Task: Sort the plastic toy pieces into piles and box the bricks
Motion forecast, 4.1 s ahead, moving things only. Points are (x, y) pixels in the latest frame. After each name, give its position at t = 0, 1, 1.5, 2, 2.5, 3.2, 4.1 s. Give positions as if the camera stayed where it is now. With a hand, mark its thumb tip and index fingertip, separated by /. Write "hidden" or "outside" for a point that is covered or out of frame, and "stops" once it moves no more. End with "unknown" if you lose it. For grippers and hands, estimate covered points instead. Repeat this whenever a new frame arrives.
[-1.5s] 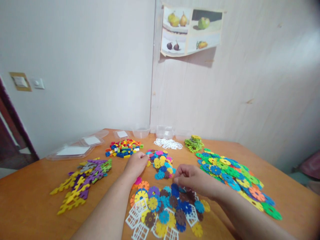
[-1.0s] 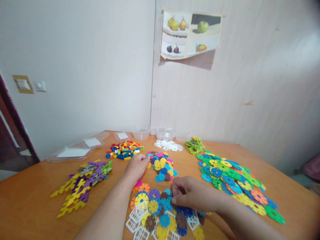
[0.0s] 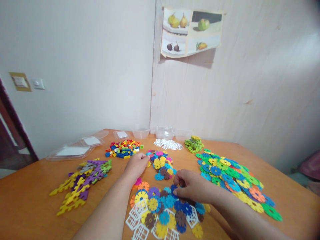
small dark blue flower disc: (174, 191) (168, 177) hidden hidden hidden hidden hidden
small teal flower disc: hidden hidden hidden (170, 192) (175, 173) hidden hidden
small dark blue flower disc: hidden hidden hidden hidden (174, 189) (173, 188) (148, 172)
right hand: (178, 195)/(178, 187) (172, 178)/(175, 174) (177, 192)/(176, 188) (175, 199)/(175, 197) (175, 175)/(178, 174) (177, 193)/(177, 187) (176, 198)/(173, 195)

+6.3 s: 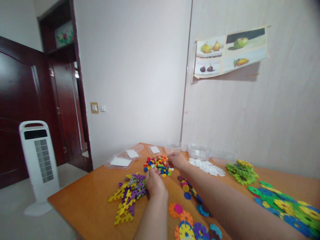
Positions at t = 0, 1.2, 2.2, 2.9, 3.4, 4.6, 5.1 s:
white plastic window frame: outside outside outside outside outside (187, 215) (203, 171)
left hand: (154, 170)/(157, 169) (168, 170)/(168, 170) (203, 226)/(197, 220) outside/(198, 236) (201, 194)/(196, 195) (193, 220)/(182, 219) (204, 174)/(198, 174)

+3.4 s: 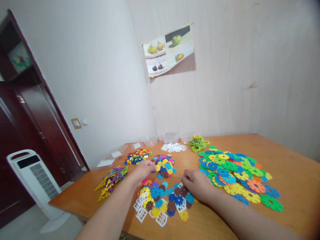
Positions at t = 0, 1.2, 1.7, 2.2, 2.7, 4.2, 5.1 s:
white plastic window frame: (143, 198) (143, 182) (163, 152) (166, 146) hidden hidden hidden
large yellow flower disc: (145, 191) (145, 191) (145, 191) (145, 191) (145, 191) (195, 164) (211, 157)
left hand: (157, 168)/(154, 169) (147, 184)/(143, 186) (165, 154)/(161, 155) (167, 143)/(165, 144) (150, 168)/(149, 170) (171, 168)/(169, 169) (142, 176)/(141, 176)
right hand: (183, 177)/(188, 184) (183, 178)/(188, 185) (184, 179)/(187, 184) (184, 178)/(187, 184) (184, 178)/(188, 185) (196, 161)/(196, 163) (213, 156)/(214, 157)

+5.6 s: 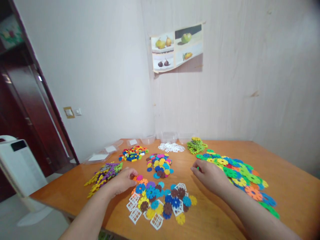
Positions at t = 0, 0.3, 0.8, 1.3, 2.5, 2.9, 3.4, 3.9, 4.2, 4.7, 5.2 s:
large orange flower disc: (137, 179) (136, 178) (140, 170) (181, 171) hidden (217, 170) stops
small pink flower disc: (139, 178) (139, 178) (139, 178) (139, 178) (139, 178) (139, 178) (141, 178) (151, 165) (151, 165) (151, 165) hidden
large blue flower disc: (150, 192) (150, 192) (150, 192) (150, 192) (150, 192) (150, 192) (150, 192) (150, 192) (150, 192) (152, 193) (172, 174)
right hand: (195, 168)/(196, 172) (193, 170)/(194, 174) (190, 171)/(190, 175) (183, 173)/(183, 177) (205, 163)/(206, 165) (194, 177)/(194, 181) (190, 181)/(191, 184) (189, 181)/(189, 183) (189, 181)/(189, 183) (189, 181)/(189, 183) (180, 175)/(180, 178)

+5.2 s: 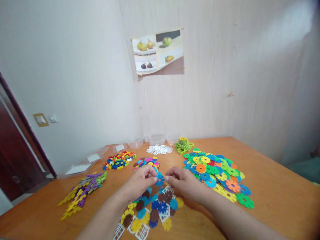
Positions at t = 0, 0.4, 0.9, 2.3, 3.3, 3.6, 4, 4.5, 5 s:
large blue flower disc: (159, 179) (192, 158) (200, 163) hidden hidden hidden hidden hidden hidden
large light blue flower disc: (126, 199) (126, 199) (126, 199) (129, 197) (133, 186) (154, 172) (175, 172) (200, 160) hidden
left hand: (158, 180)/(155, 178) (155, 173)/(152, 175) (133, 179)/(130, 182) (127, 202)/(127, 195) (133, 184)/(131, 181) (157, 181)/(153, 176) (159, 176)/(157, 175) (141, 184)/(140, 183) (137, 202)/(140, 195)
right hand: (166, 179)/(167, 181) (194, 157)/(196, 164) (204, 158)/(206, 163) (177, 175)/(179, 179) (171, 182)/(170, 181) (163, 196)/(160, 175) (178, 176)/(177, 171) (199, 160)/(203, 155) (188, 163)/(189, 159)

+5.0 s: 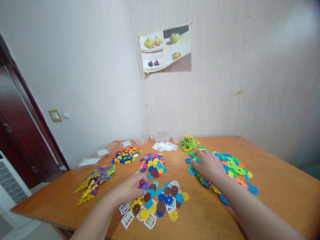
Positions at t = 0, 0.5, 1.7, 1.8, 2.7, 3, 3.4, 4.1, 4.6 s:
large purple flower disc: (144, 185) (147, 176) (203, 158) (203, 159) (200, 163) stops
small brown flower disc: hidden hidden (174, 190) (174, 190) (174, 187) (172, 188) (171, 178) (165, 169) hidden
left hand: (144, 193)/(147, 187) (148, 174)/(144, 180) (138, 168)/(138, 168) (136, 172)/(136, 172) (134, 168)/(133, 175) stops
right hand: (194, 160)/(195, 156) (189, 163)/(189, 162) (202, 158)/(207, 158) (203, 158)/(208, 159) (170, 191)/(171, 192) (170, 193)/(170, 190) (169, 177)/(173, 178) (164, 171)/(167, 170) (175, 192)/(181, 187)

